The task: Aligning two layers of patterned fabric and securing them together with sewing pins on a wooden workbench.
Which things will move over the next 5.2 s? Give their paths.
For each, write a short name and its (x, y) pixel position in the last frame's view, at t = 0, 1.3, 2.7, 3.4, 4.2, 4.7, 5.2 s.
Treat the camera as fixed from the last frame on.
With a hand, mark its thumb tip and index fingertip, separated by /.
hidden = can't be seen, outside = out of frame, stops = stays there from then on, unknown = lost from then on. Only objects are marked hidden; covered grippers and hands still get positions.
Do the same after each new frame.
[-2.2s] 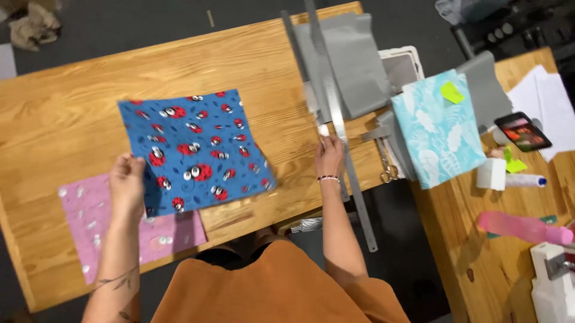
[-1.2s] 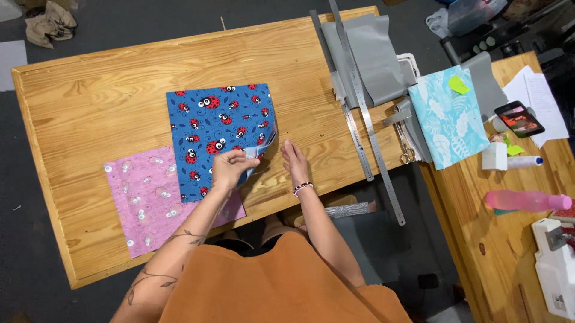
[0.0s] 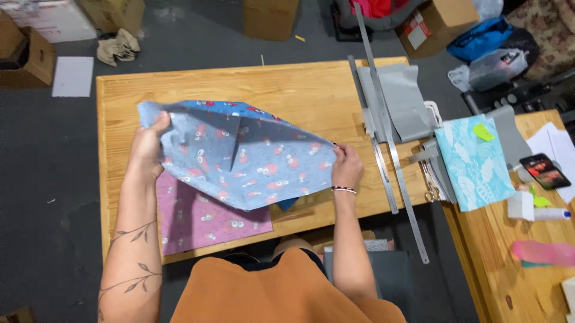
blue ladybug-print fabric: (243, 157) (230, 158) (227, 159) (249, 175) (235, 98) (230, 105) (230, 105)
pink ladybug-print fabric: (214, 218) (214, 218) (183, 232) (140, 99) (229, 163) (225, 163) (222, 164)
left hand: (170, 110)/(164, 116) (168, 205)/(150, 217) (175, 213)/(175, 201) (127, 158)/(103, 131) (195, 188)/(192, 174) (240, 208)/(232, 185) (245, 205)/(239, 186)
right hand: (337, 149)/(337, 148) (321, 184)/(333, 180) (252, 173)/(267, 152) (259, 182)/(267, 173) (345, 166)/(350, 161) (277, 171)/(282, 164) (269, 168)/(269, 165)

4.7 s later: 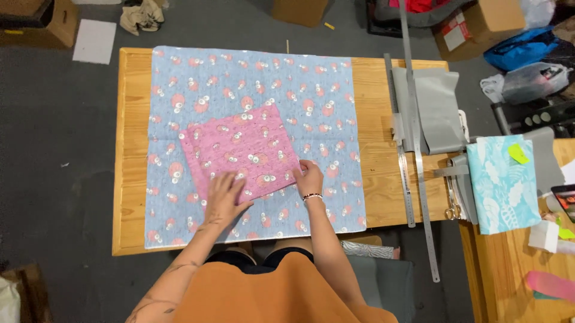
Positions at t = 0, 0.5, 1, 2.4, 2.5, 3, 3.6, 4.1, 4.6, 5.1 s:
pink ladybug-print fabric: (241, 154) (239, 156) (244, 153) (154, 82) (170, 75) (277, 139) (284, 149) (256, 133) (260, 149) (257, 146)
left hand: (252, 204)/(247, 180) (259, 202)/(254, 181) (239, 159)/(245, 163) (138, 164)/(127, 133) (193, 164)/(186, 138) (289, 228)/(294, 223) (212, 142)/(199, 141) (161, 146)/(159, 148) (182, 184)/(179, 187) (179, 183)/(178, 188)
right hand: (294, 170)/(299, 163) (287, 166)/(287, 164) (251, 175)/(252, 174) (263, 184)/(280, 141) (230, 206)/(234, 175) (279, 182)/(269, 174) (328, 167)/(336, 155) (341, 156)/(351, 149) (327, 163)/(340, 160) (326, 98)/(337, 99)

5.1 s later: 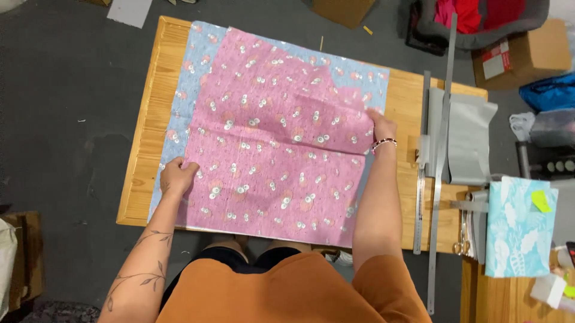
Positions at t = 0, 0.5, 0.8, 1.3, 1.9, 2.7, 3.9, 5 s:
pink ladybug-print fabric: (277, 144) (274, 140) (274, 139) (279, 125) (284, 131) (277, 142) (277, 147) (275, 140)
left hand: (194, 166)/(191, 171) (196, 167)/(191, 169) (204, 180)/(187, 172) (148, 125)/(199, 111) (188, 135)/(187, 136) (180, 141)/(180, 142) (187, 140)/(172, 149) (187, 137)/(175, 147)
right hand: (358, 109)/(369, 112) (360, 105)/(377, 100) (364, 113)/(378, 109) (384, 167)/(387, 166) (358, 216)/(355, 212) (351, 224)/(370, 221) (372, 192)/(373, 193) (296, 146)/(315, 129)

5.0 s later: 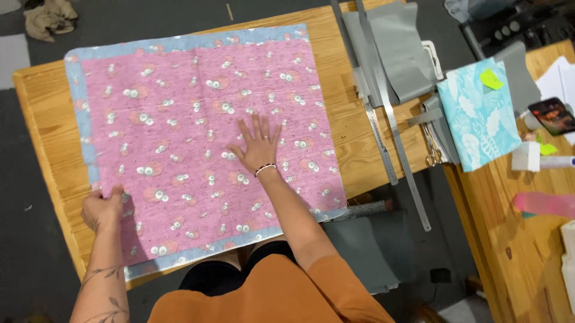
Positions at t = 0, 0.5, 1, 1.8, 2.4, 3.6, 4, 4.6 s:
pink ladybug-print fabric: (212, 144) (195, 140) (207, 139) (205, 140) (208, 126) (217, 123) stops
left hand: (119, 185)/(111, 201) (115, 186)/(112, 195) (139, 166)/(126, 158) (314, 102)/(310, 82) (321, 108)/(317, 80) (327, 122)/(321, 81) stops
right hand: (226, 144)/(240, 117) (247, 129)/(261, 103) (319, 114)/(337, 103) (319, 110)/(322, 108) (329, 129)/(334, 121) (328, 141)/(339, 128) (324, 128)/(333, 119) (326, 130)/(334, 118)

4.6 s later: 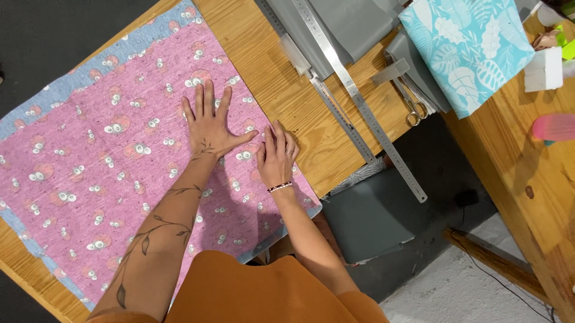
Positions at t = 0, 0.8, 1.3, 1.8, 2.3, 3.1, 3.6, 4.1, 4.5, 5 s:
pink ladybug-print fabric: (135, 166) (135, 166) (135, 166) (135, 166) (135, 166) (172, 183) (163, 188) (169, 181) (171, 177) (197, 154)
left hand: (257, 134)/(230, 86) (229, 129)/(219, 91) (216, 152)/(186, 117) (107, 238)/(60, 237) (104, 242)/(55, 244) (85, 254)/(75, 265) (76, 261)/(77, 263) (70, 266)/(73, 268) (68, 270)/(70, 272) (55, 282)/(29, 295)
right hand: (263, 142)/(265, 127) (203, 118)/(196, 91) (197, 113)/(196, 80) (201, 109)/(194, 78) (202, 110)/(198, 77) (264, 114)/(278, 97) (260, 110)/(264, 107) (262, 111)/(276, 104) (268, 105)/(283, 98) (261, 112)/(280, 101)

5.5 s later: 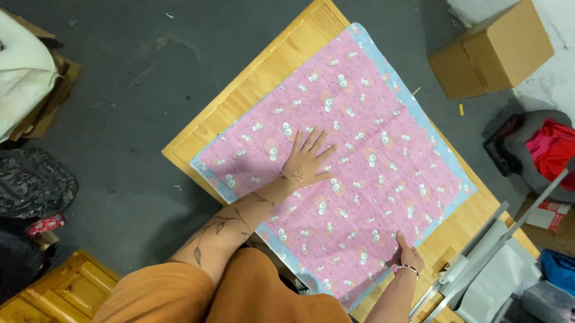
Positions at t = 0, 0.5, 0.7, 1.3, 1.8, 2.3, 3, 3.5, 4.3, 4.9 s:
pink ladybug-print fabric: (337, 170) (334, 169) (332, 168) (331, 156) (331, 156) (331, 156) (329, 159) (324, 155) (320, 139) (320, 139)
left hand: (334, 176)/(337, 144) (327, 155)/(320, 112) (321, 150)/(317, 109) (316, 143)/(314, 105) (308, 139)/(307, 104) (243, 164)/(223, 136) (209, 151)/(203, 153) (207, 153)/(198, 148) (277, 150)/(276, 135) (282, 152)/(282, 117)
right hand: (399, 231)/(408, 256) (399, 232)/(407, 249) (398, 231)/(411, 245) (319, 64)/(336, 45) (305, 60)/(323, 38) (304, 62)/(324, 37) (300, 61)/(324, 36) (299, 63)/(325, 37) (290, 67)/(324, 34) (292, 67)/(325, 35)

